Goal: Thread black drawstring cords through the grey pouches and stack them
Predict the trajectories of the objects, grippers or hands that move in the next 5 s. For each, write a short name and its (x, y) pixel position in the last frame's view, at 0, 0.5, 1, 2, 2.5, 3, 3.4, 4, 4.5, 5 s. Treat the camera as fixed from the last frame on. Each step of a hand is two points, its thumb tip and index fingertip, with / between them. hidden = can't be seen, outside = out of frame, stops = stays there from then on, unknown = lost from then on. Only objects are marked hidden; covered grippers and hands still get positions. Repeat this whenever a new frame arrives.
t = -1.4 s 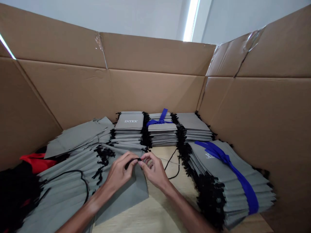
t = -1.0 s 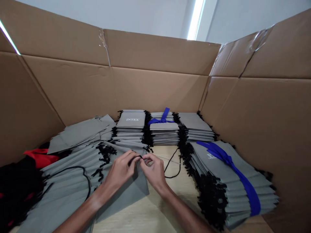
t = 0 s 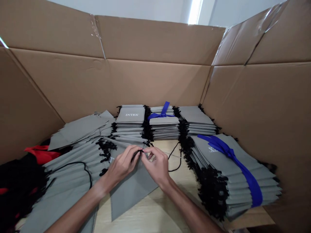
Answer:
grey drawstring pouch: (134, 184) (134, 184) (133, 187) (132, 190) (134, 184) (129, 192) (124, 193) (133, 194) (132, 197) (131, 198)
left hand: (138, 153)/(142, 149) (135, 150)/(138, 150) (141, 152)/(141, 153) (134, 153)/(137, 155) (135, 150)/(138, 152) (144, 156)/(144, 158) stops
right hand: (143, 154)/(141, 154) (141, 153)/(140, 152) (142, 155)/(145, 154) (140, 159)/(137, 160) (141, 156)/(139, 154) (148, 161)/(146, 160) (144, 156)/(147, 154) (146, 153)/(144, 155) stops

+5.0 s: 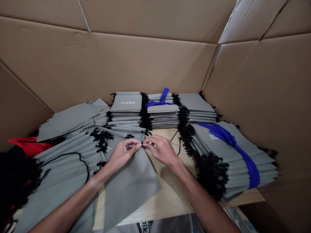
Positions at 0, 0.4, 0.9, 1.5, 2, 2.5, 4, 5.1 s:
grey drawstring pouch: (131, 186) (130, 186) (132, 185) (130, 187) (127, 187) (129, 187) (127, 190) (130, 185)
left hand: (144, 145)/(142, 146) (144, 145)/(141, 146) (145, 144)/(142, 143) (148, 148)/(143, 150) (143, 143)/(141, 148) (144, 146)/(143, 146) (144, 150)/(139, 157) (142, 145)/(141, 149)
right hand: (145, 144)/(142, 146) (144, 145)/(142, 145) (145, 145)/(143, 143) (146, 148)/(144, 145) (145, 144)/(146, 149) (143, 143)/(145, 151) (143, 153)/(141, 152) (142, 144)/(145, 152)

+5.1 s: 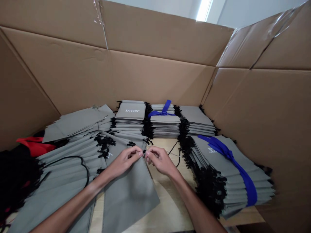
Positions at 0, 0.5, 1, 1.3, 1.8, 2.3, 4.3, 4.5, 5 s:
grey drawstring pouch: (130, 194) (129, 195) (129, 197) (130, 194) (131, 193) (133, 189) hidden outside outside
black drawstring cord: (80, 157) (80, 157) (80, 157) (80, 157) (80, 157) (80, 157) (16, 167) hidden hidden
left hand: (144, 153)/(143, 157) (142, 153)/(141, 158) (144, 154)/(140, 160) (143, 152)/(141, 158) (143, 151)/(141, 157) (144, 155)/(145, 150) unknown
right hand: (144, 152)/(146, 160) (144, 153)/(144, 150) (142, 155)/(144, 154) (145, 150)/(147, 160) (149, 145)/(148, 156) (143, 153)/(146, 158) (5, 145)/(12, 141) outside (99, 173)/(94, 175)

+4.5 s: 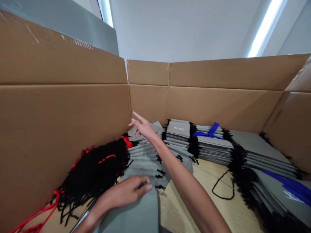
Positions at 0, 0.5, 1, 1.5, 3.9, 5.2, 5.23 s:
grey drawstring pouch: (134, 212) (137, 201) (139, 200) hidden hidden hidden hidden
stack of grey pouches: (136, 197) (136, 197) (140, 198) (192, 189) (236, 224) (205, 216) (205, 216)
plain grey pouch bunch: hidden hidden hidden (158, 175) (158, 175) (153, 170) (154, 170)
left hand: (152, 187)/(149, 195) (150, 180)/(153, 170) (156, 176)/(153, 169) (176, 168)/(168, 161) unknown
right hand: (130, 119)/(132, 112) (162, 169)/(158, 170) (165, 207)/(166, 193) (209, 196)/(199, 189) (255, 225)/(245, 217) (215, 215)/(214, 218) (217, 216)/(214, 218)

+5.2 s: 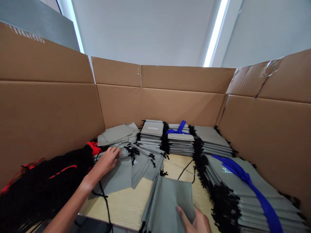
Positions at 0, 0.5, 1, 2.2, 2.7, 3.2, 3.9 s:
black drawstring cord: (105, 201) (105, 201) hidden hidden (121, 201) (83, 142) hidden
stack of grey pouches: (169, 206) (171, 208) (176, 208) (174, 212) (173, 213) (173, 212) (173, 208)
plain grey pouch bunch: (116, 173) (146, 141) (186, 205) hidden hidden hidden hidden
left hand: (118, 158)/(119, 158) (132, 133)/(127, 127) (171, 185)/(164, 178) unknown
right hand: (177, 202)/(179, 205) (182, 199)/(180, 200) (202, 193)/(192, 189) (184, 203)/(182, 195) (184, 203)/(182, 196) (184, 203)/(182, 198) (183, 202)/(184, 195)

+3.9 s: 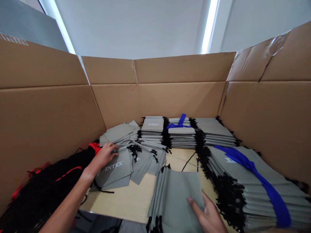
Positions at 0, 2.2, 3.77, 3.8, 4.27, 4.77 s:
stack of grey pouches: (177, 201) hidden (176, 206) (175, 206) (176, 203) (171, 197)
grey drawstring pouch: hidden (113, 169) (178, 203) (177, 203) hidden hidden
left hand: (117, 153)/(118, 150) (123, 152)/(119, 149) (164, 181)/(155, 178) (163, 182)/(155, 179) (170, 188)/(162, 180) (157, 195)/(150, 183)

